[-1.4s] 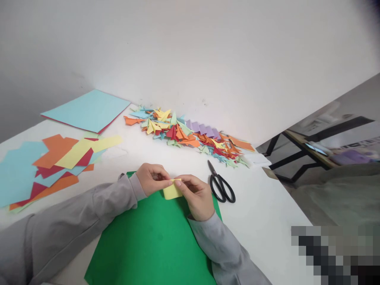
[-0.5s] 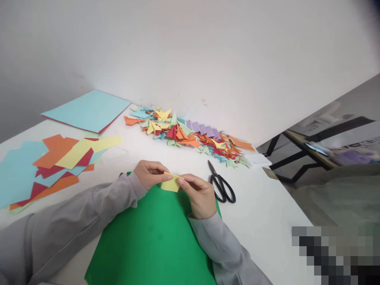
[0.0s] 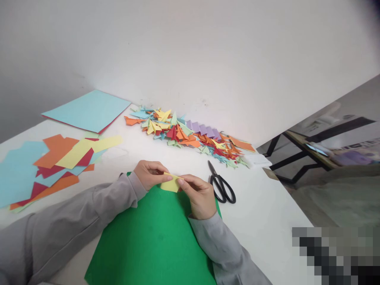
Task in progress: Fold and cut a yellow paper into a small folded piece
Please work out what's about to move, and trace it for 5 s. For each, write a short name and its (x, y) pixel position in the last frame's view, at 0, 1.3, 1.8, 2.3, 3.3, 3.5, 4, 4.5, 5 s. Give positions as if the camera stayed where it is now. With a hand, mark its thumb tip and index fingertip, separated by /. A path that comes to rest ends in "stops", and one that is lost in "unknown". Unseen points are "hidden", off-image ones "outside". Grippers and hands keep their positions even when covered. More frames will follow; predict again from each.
left hand: (174, 178)/(171, 176) (176, 181)/(170, 180) (173, 175)/(170, 175) (173, 176)/(172, 177) (175, 179)/(174, 183) (176, 182)/(174, 184) (173, 175)/(163, 185) (175, 177)/(175, 183) (175, 177)/(175, 184)

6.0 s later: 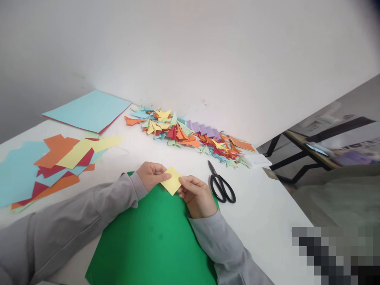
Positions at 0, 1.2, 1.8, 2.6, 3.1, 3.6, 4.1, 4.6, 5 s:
small folded yellow paper: (172, 181) (173, 204) (177, 200) (173, 198) (174, 206) (174, 206) (177, 197) (170, 206) (170, 204)
left hand: (175, 177)/(171, 177) (174, 189)/(166, 199) (165, 190)/(166, 198) (176, 185)/(173, 190) (176, 192)/(166, 197) (180, 192)/(160, 192) (176, 185)/(164, 191) (174, 191)/(164, 196) (170, 189)/(162, 194)
right hand: (181, 177)/(181, 182) (176, 182)/(179, 193) (179, 179)/(184, 193) (176, 181)/(180, 193) (171, 187)/(184, 200) (174, 186)/(187, 199) (183, 176)/(182, 187) (172, 184)/(177, 195) (174, 181)/(178, 193)

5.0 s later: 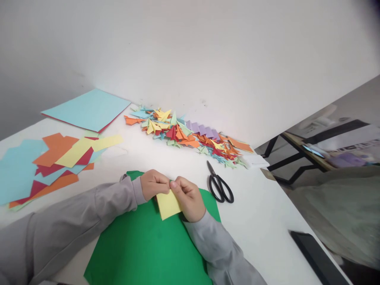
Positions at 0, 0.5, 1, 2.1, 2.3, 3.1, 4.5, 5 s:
small folded yellow paper: (169, 203) (191, 186) (175, 196) (173, 199) (174, 184) (175, 180) (168, 188) (170, 187)
left hand: (169, 189)/(161, 193) (163, 184)/(164, 190) (177, 188)/(172, 191) (176, 185)/(166, 191) (173, 174)/(165, 181) (174, 177)/(176, 176) (173, 179)/(168, 182) (172, 170)/(175, 176)
right hand: (173, 181)/(177, 193) (194, 170)/(196, 183) (184, 174)/(182, 189) (175, 178)/(181, 191) (181, 175)/(182, 187) (179, 180)/(177, 180) (174, 183)/(174, 186) (178, 179)/(177, 180)

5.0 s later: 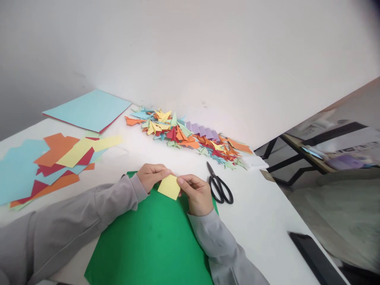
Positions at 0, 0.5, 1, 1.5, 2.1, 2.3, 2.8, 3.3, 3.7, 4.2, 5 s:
small folded yellow paper: (170, 187) (180, 177) (176, 189) (178, 196) (176, 197) (176, 197) (170, 193) (175, 185) (177, 178) (177, 177) (178, 171)
left hand: (172, 170)/(175, 176) (173, 179)/(174, 176) (174, 184)/(174, 187) (175, 187)/(174, 193) (174, 187)/(170, 195) (173, 186)/(171, 193) (173, 182)/(170, 184) (176, 183)/(173, 184) (174, 177)/(176, 174) (175, 174)/(175, 173) (170, 179)/(178, 165)
right hand: (178, 179)/(178, 180) (182, 178)/(175, 179) (177, 180)/(175, 183) (180, 178)/(176, 189) (172, 184)/(176, 191) (176, 179)/(180, 193) (177, 179)/(181, 198) (179, 177)/(177, 187) (178, 176)/(178, 184) (180, 174)/(177, 179) (187, 170)/(182, 184)

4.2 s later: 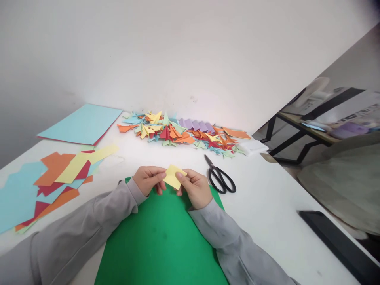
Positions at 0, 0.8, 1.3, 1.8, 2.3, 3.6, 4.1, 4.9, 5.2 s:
small folded yellow paper: (173, 177) (173, 170) (171, 169) (168, 170) (175, 171) (165, 173) stops
left hand: (169, 174)/(171, 172) (166, 180)/(172, 165) (167, 178)/(169, 158) (169, 178)/(166, 160) (171, 188)/(168, 162) (163, 174)/(160, 166) (163, 170)/(157, 150) (166, 175)/(164, 159) (164, 174)/(164, 160)
right hand: (175, 173)/(174, 178) (181, 168)/(179, 182) (179, 169)/(177, 183) (170, 181)/(171, 166) (179, 169)/(178, 176) (179, 183)/(172, 170) (166, 188)/(171, 177) (170, 188)/(170, 179) (170, 187)/(170, 179)

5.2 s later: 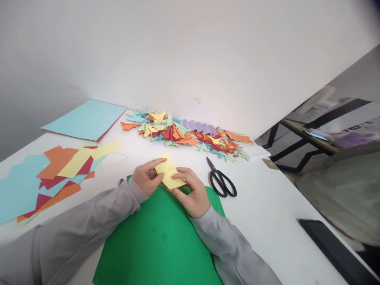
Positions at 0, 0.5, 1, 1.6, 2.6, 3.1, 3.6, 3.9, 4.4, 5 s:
left hand: (167, 174)/(167, 159) (164, 175)/(169, 165) (168, 176)/(170, 168) (171, 180)/(172, 175) (172, 179)/(171, 169) (171, 178)/(169, 167) (175, 180)/(168, 168) (174, 181)/(166, 168) (172, 176)/(168, 172) (173, 179)/(168, 170)
right hand: (172, 188)/(172, 179) (171, 187)/(170, 182) (172, 184)/(173, 180) (175, 180)/(176, 181) stops

